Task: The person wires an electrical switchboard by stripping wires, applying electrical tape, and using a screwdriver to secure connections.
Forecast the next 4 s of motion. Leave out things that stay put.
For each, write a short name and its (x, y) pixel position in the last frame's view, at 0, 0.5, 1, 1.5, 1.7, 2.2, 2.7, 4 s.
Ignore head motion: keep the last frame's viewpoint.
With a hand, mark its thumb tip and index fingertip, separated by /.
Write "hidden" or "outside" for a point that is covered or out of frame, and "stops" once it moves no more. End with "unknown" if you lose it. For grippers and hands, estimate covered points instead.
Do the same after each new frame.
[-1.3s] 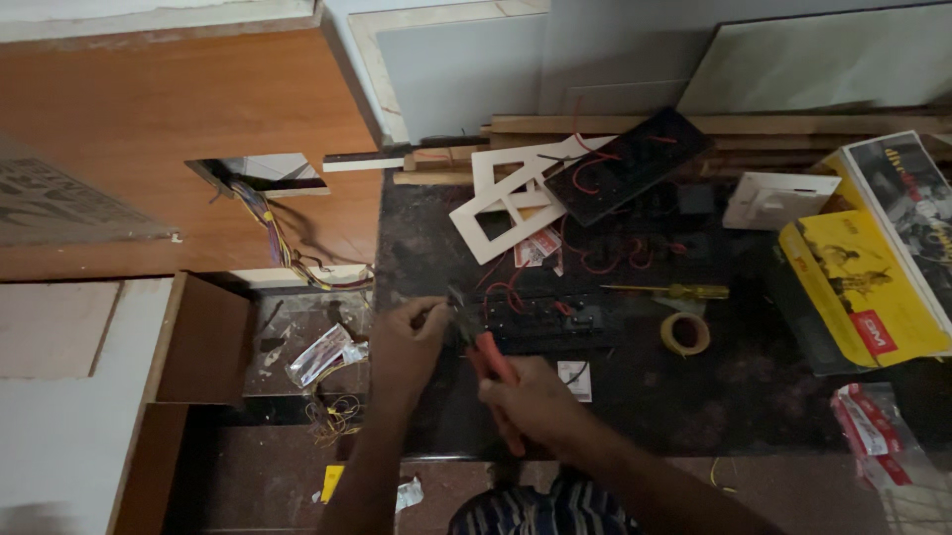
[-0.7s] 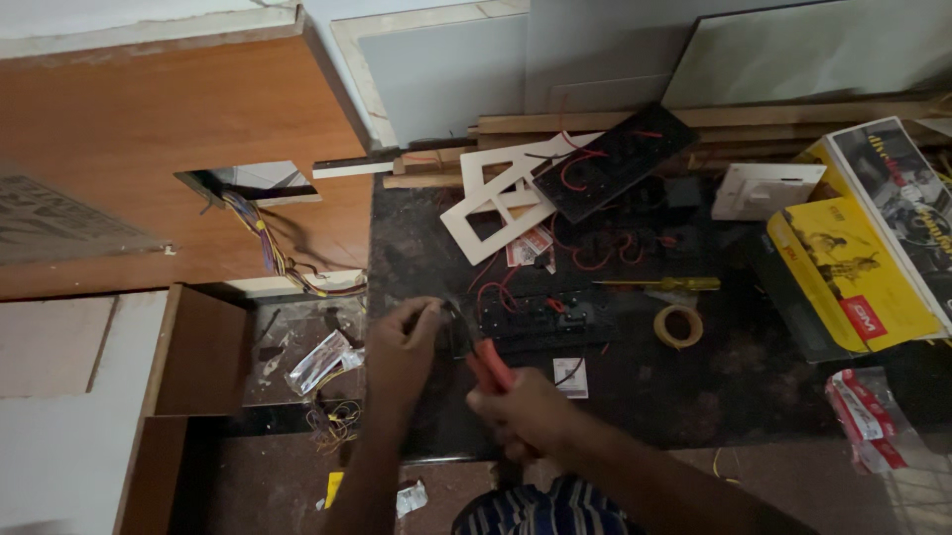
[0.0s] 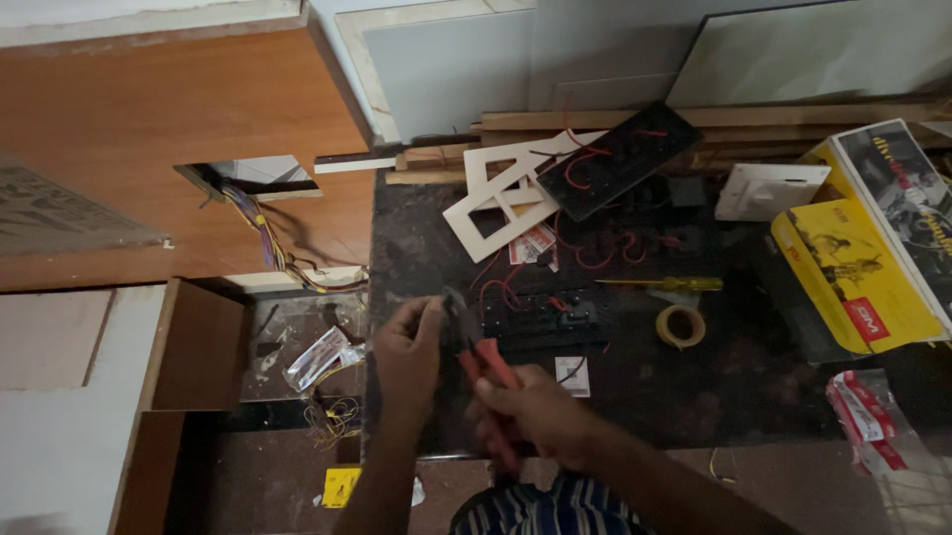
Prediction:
red-handled pliers: (482, 366) (480, 365) (478, 361) (476, 362) (475, 362) (478, 366) (478, 371) (636, 394)
left hand: (436, 303)/(446, 303) (438, 303)/(442, 315) (435, 304)/(443, 319) (435, 305)/(440, 315) (437, 307)/(441, 313) (435, 308)/(443, 313) (436, 315)/(442, 314) (421, 297)/(421, 284)
right hand: (483, 378)/(475, 402) (481, 381)/(467, 399) (480, 383)/(474, 403) (476, 377)/(461, 397) (477, 379)/(464, 400) (480, 383)/(468, 401) (482, 389)/(471, 405) (660, 440)/(647, 367)

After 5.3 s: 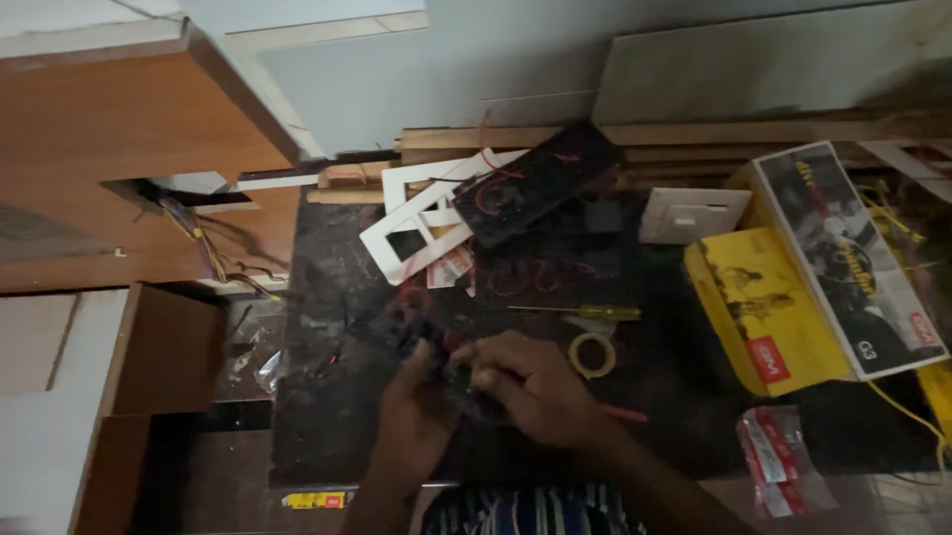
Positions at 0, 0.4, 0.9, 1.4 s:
yellow tape roll: (592, 355) (592, 355) (612, 336) (629, 394)
yellow-handled screwdriver: (583, 312) (583, 312) (625, 289) (600, 343)
left hand: (418, 337)/(451, 329) (419, 345)/(452, 308) (407, 357)/(430, 313) (415, 367)/(454, 328)
right hand: (479, 377)/(469, 364) (587, 343)/(577, 302) (617, 325)/(619, 305) (581, 373)/(578, 381)

